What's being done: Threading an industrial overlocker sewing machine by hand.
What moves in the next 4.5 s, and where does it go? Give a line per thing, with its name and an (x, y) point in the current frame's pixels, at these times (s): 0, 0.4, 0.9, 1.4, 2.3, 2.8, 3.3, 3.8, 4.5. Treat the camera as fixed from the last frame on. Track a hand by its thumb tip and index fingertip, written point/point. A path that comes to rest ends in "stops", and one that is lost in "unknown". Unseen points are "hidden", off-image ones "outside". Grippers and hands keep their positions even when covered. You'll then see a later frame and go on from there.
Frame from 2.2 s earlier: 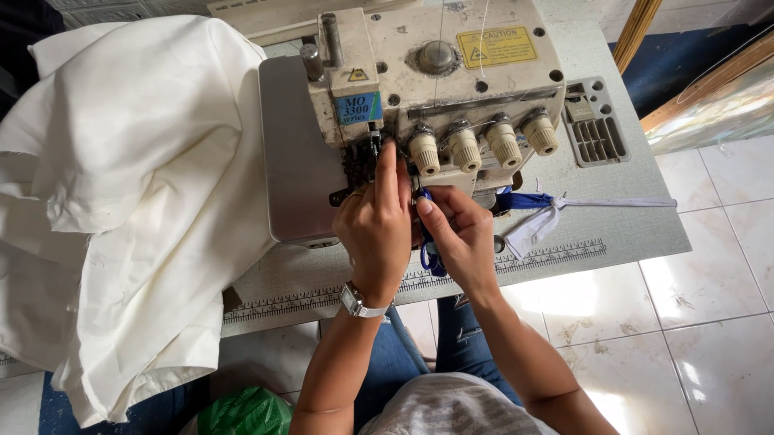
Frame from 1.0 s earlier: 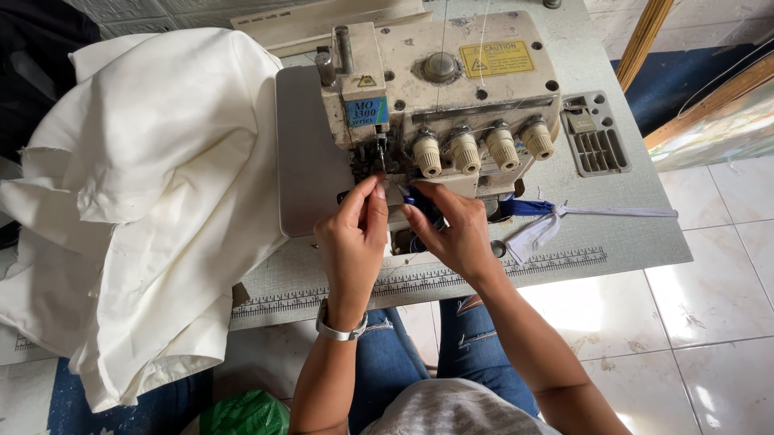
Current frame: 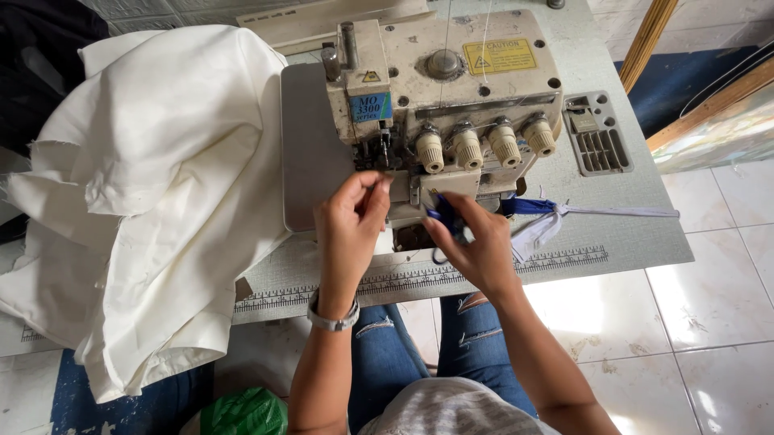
blue-handled thread snips: (445, 220) (509, 255) (551, 246) (582, 239) (586, 257) stops
thin sewing thread: (388, 175) (381, 217) (381, 227) (365, 285) (386, 290) (399, 280) (418, 273) (401, 253) (401, 251)
left hand: (384, 183)/(394, 184) (364, 238)/(372, 231) (346, 254)/(355, 251) (323, 316)/(330, 315) (388, 340)/(371, 338) (371, 292)/(368, 294) (409, 279)/(408, 278) (392, 255)/(393, 259) (384, 239)/(386, 252)
right hand: (424, 222)/(434, 199) (496, 257)/(501, 237) (540, 252)/(555, 235) (566, 239)/(585, 223) (409, 348)/(378, 326) (424, 274)/(423, 275) (428, 278)/(427, 275) (410, 259)/(407, 245) (416, 262)/(411, 255)

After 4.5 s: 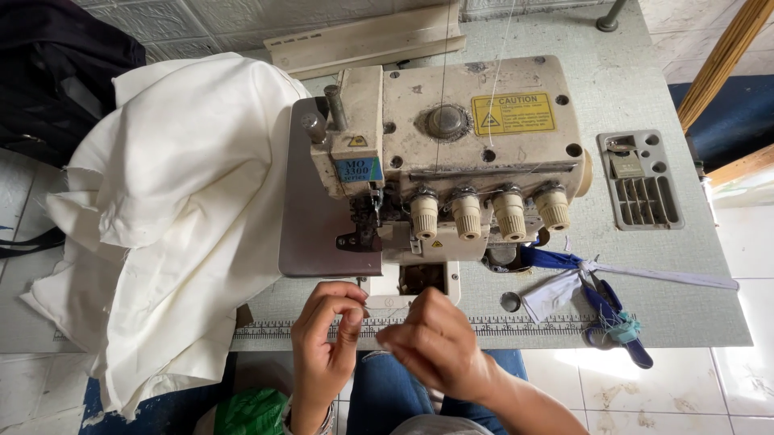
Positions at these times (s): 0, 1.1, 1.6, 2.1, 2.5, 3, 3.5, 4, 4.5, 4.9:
thin sewing thread: (374, 324) (394, 302) (387, 324) (354, 366) (326, 337) (380, 212) (388, 197) (373, 198) (366, 196) (363, 199)
left hand: (356, 309)/(363, 317) (363, 290)/(378, 284) (327, 321)/(343, 310) (358, 367)/(354, 376) (308, 363)/(311, 366) (307, 315)/(313, 311) (313, 302)/(316, 300) (318, 300)/(321, 296) (324, 299)/(329, 293) (329, 300)/(333, 294)
right hand: (384, 343)/(381, 333) (382, 377)/(369, 364) (436, 290)/(448, 297) (333, 426)/(331, 418) (375, 244)/(386, 253) (378, 208)/(386, 203) (394, 194)/(397, 192) (378, 200)/(379, 191) (371, 201)/(370, 191) (366, 201)/(365, 196)

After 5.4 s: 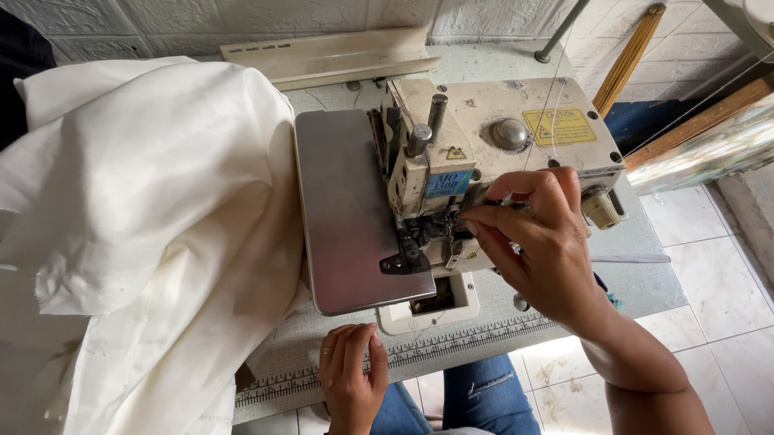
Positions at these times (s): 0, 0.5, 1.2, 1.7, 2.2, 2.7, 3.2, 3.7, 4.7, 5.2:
thin sewing thread: (461, 215) (458, 215) (459, 219) (461, 222) (461, 216) (460, 218) (460, 220) (452, 217) (454, 325) (461, 333)
left hand: (374, 337)/(376, 329) (372, 338)/(375, 330) (374, 337)/(377, 332) (375, 338)/(379, 332) (376, 337)/(379, 331) (377, 338)/(380, 332) (378, 339)/(380, 333) (378, 341)/(381, 335) (444, 310)/(452, 305) (432, 293)/(432, 283)
right hand: (468, 219)/(466, 213) (463, 218)/(464, 212) (459, 222)/(463, 211) (466, 222)/(473, 216) (466, 220)/(472, 218) (465, 217)/(471, 216) (470, 227)/(468, 222) (467, 224)/(453, 205) (480, 406)/(469, 408) (489, 374)/(488, 380)

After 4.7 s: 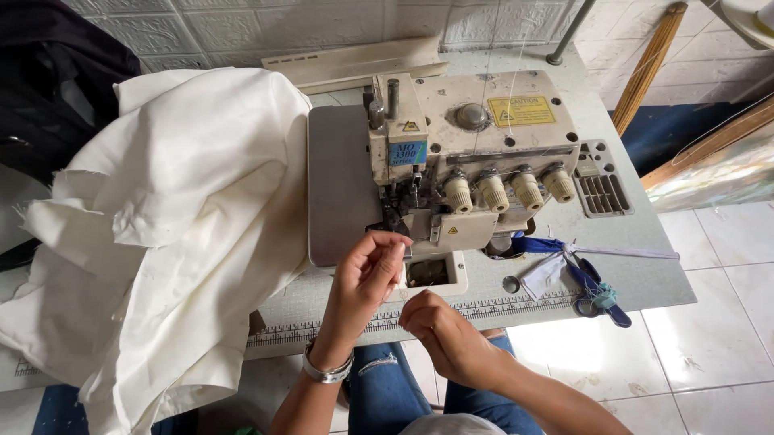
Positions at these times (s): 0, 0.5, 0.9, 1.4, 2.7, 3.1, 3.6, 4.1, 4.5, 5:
thin sewing thread: (406, 262) (415, 272) (413, 271) (407, 303) (348, 301) (358, 284) (361, 256) (363, 248) (384, 240) (403, 192)
left hand: (398, 249)/(409, 249) (389, 234)/(391, 227) (372, 228)/(374, 224) (364, 273)/(363, 272) (337, 302)/(329, 308) (344, 288)/(338, 288) (345, 263)/(341, 259) (351, 259)/(347, 252) (332, 255)/(332, 254) (341, 258)/(341, 255)
right hand: (420, 326)/(414, 330) (442, 313)/(439, 316) (454, 327)/(445, 326) (444, 331)/(440, 324) (364, 308)/(365, 303) (376, 288)/(376, 285) (380, 261)/(380, 261) (377, 261)/(379, 256) (409, 240)/(410, 241) (406, 189)/(407, 190)

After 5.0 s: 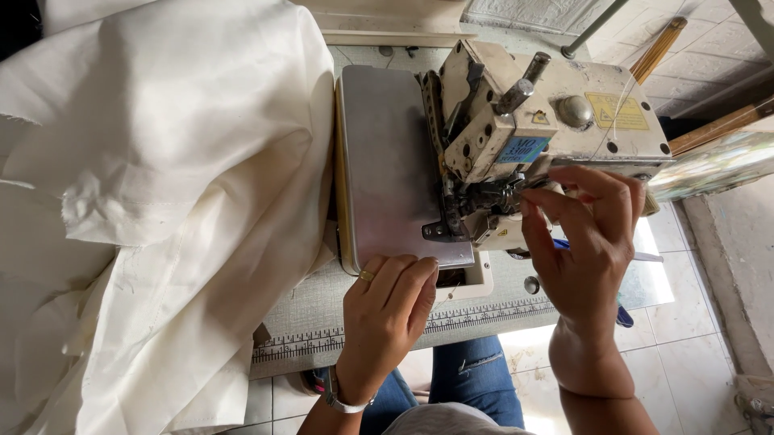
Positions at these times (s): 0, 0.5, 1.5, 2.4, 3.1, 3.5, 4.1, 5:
thin sewing thread: (520, 195) (520, 184) (520, 181) (521, 181) (518, 180) (517, 179) (520, 178) (511, 232)
left hand: (432, 270)/(433, 266) (435, 268)/(435, 264) (435, 265)/(435, 261) (436, 265)/(434, 262) (435, 265)/(435, 259) (437, 263)/(435, 260) (436, 264)/(436, 260) (438, 263)/(440, 250)
right hand: (525, 192)/(528, 193) (529, 183)/(534, 184) (526, 177)/(532, 181) (526, 179)/(534, 181) (522, 178)/(531, 184) (524, 179)/(532, 179) (529, 178)/(531, 178) (518, 235)/(524, 236)

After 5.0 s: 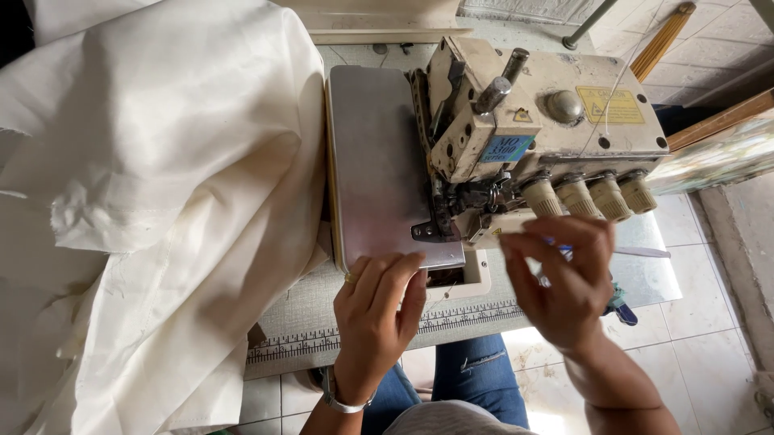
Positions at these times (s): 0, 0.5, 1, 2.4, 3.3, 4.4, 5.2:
thin sewing thread: (497, 236) (471, 257) (489, 227) (488, 213) (497, 238) (538, 321) (522, 302)
left hand: (421, 270)/(422, 256) (470, 257)/(461, 260) (463, 237)/(453, 238) (457, 228)/(445, 241) (458, 233)/(451, 234) (530, 335)/(535, 328) (518, 316)/(519, 309)
right hand: (504, 239)/(510, 240) (481, 266)/(480, 257) (514, 228)/(519, 229) (502, 201)/(514, 208) (527, 248)/(532, 246) (609, 130)/(589, 111) (594, 164)/(587, 150)

